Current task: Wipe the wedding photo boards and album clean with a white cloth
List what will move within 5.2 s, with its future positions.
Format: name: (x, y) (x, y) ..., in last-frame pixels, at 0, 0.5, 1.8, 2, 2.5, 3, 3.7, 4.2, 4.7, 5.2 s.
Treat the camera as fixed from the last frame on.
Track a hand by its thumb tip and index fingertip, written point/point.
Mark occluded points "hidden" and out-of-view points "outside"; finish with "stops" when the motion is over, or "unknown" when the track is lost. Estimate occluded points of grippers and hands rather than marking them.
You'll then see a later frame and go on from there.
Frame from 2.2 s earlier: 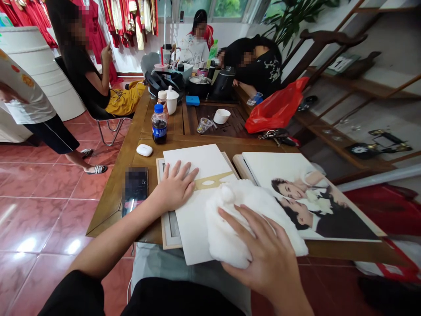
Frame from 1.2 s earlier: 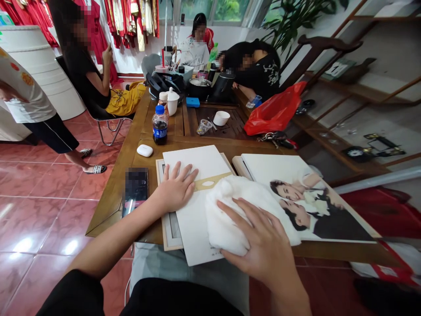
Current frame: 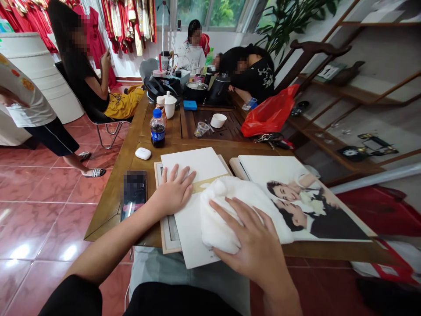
white cloth: (236, 212) (229, 218) (243, 219) (228, 225) (239, 223) (235, 229) (250, 220) (213, 222) (239, 212) (217, 216)
right hand: (214, 237)/(211, 204) (209, 248)/(204, 212) (222, 242)/(220, 213) (206, 257)/(201, 221) (216, 253)/(215, 219) (210, 260)/(209, 225) (227, 242)/(228, 210) (191, 256)/(186, 215) (217, 234)/(218, 201) (201, 247)/(192, 208)

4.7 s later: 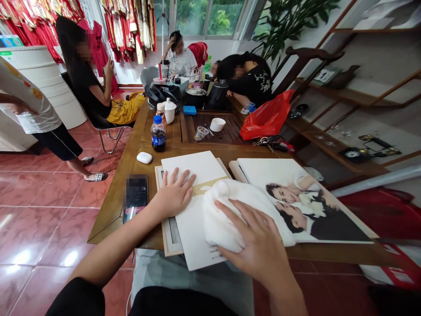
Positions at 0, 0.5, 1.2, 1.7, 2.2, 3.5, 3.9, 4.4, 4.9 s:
white cloth: (239, 214) (217, 218) (215, 220) (240, 212) (215, 220) (218, 190) (220, 188) (216, 187) (224, 182)
right hand: (218, 237)/(217, 203) (202, 249)/(193, 211) (200, 255)/(192, 215) (219, 233)/(220, 202) (203, 255)/(192, 215) (216, 213)/(203, 190) (214, 211)/(203, 187) (214, 211)/(201, 188) (216, 196)/(208, 175)

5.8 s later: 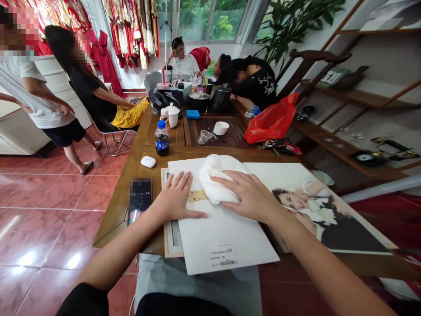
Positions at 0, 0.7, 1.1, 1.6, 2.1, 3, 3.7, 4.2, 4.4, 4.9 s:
white cloth: (224, 178) (247, 226) (231, 197) (217, 192) (233, 189) (250, 223) (242, 227) (223, 230) (213, 235) (250, 227)
left hand: (210, 218)/(194, 176) (209, 218)/(194, 176) (209, 219)/(194, 176) (203, 218)/(197, 180) (207, 212)/(195, 176) (191, 194)/(192, 177) stops
right hand: (220, 198)/(211, 178) (248, 262)/(225, 230) (223, 221)/(215, 194) (207, 222)/(195, 194) (226, 212)/(217, 188) (242, 252)/(228, 221) (232, 259)/(220, 226) (210, 270)/(197, 233) (200, 276)/(188, 237) (234, 252)/(228, 222)

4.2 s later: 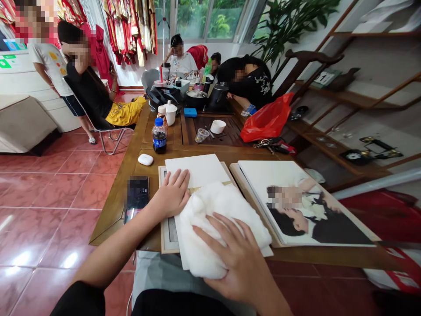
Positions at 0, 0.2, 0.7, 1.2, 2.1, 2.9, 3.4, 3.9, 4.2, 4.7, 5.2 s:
white cloth: (219, 226) (209, 231) (245, 223) (210, 227) (222, 221) (231, 211) (238, 211) (209, 230) (219, 228) (235, 224) (236, 219)
left hand: (189, 191)/(190, 175) (189, 191)/(190, 175) (190, 191)/(190, 175) (190, 191)/(189, 175) (190, 192)/(190, 175) (190, 191)/(189, 175) (190, 192)/(190, 175) (189, 191)/(189, 175) (190, 192)/(189, 175) (190, 192)/(190, 175) (193, 195)/(199, 183)
right hand: (206, 265)/(193, 230) (196, 272)/(185, 233) (229, 247)/(224, 218) (196, 265)/(186, 229) (206, 246)/(198, 216) (210, 234)/(207, 206) (219, 230)/(219, 203) (197, 272)/(184, 232) (207, 267)/(195, 231) (218, 255)/(209, 223) (223, 243)/(223, 215)

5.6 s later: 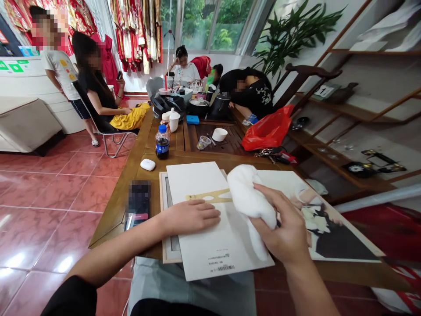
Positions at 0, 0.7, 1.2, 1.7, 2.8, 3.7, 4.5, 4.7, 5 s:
white cloth: (252, 202) (193, 172) (192, 171) (211, 171) (210, 174) (228, 173) (224, 174) (211, 173) (198, 174)
left hand: (209, 223)/(218, 222) (212, 244)/(221, 226) stops
right hand: (249, 209)/(248, 186) (187, 195)/(176, 174) (187, 196)/(176, 175) (201, 186)/(194, 169) (205, 194)/(194, 177) (222, 186)/(211, 172) (217, 186)/(206, 171) (204, 190)/(193, 172) (196, 196)/(182, 178)

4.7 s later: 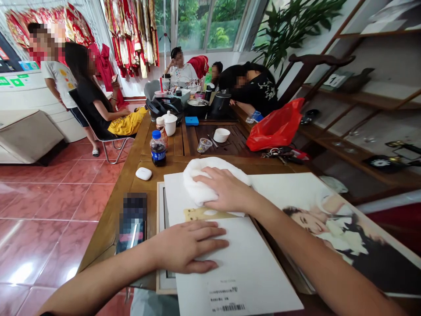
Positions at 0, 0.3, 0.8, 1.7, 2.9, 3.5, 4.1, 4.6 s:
white cloth: (212, 182) (197, 184) (197, 183) (203, 178) (229, 198) (242, 225) (253, 258) (232, 248)
left hand: (219, 271)/(228, 245) (219, 272)/(229, 245) (219, 272)/(229, 246) (216, 257)/(191, 201) (211, 254)/(179, 196) (194, 220)/(179, 195) (192, 217)/(184, 195) (191, 217)/(185, 196)
right hand: (205, 202)/(192, 181) (196, 210)/(179, 189) (196, 208)/(180, 188) (198, 195)/(186, 177) (226, 222)/(212, 202) (243, 258)/(225, 232) (251, 304)/(226, 262) (225, 297)/(204, 253)

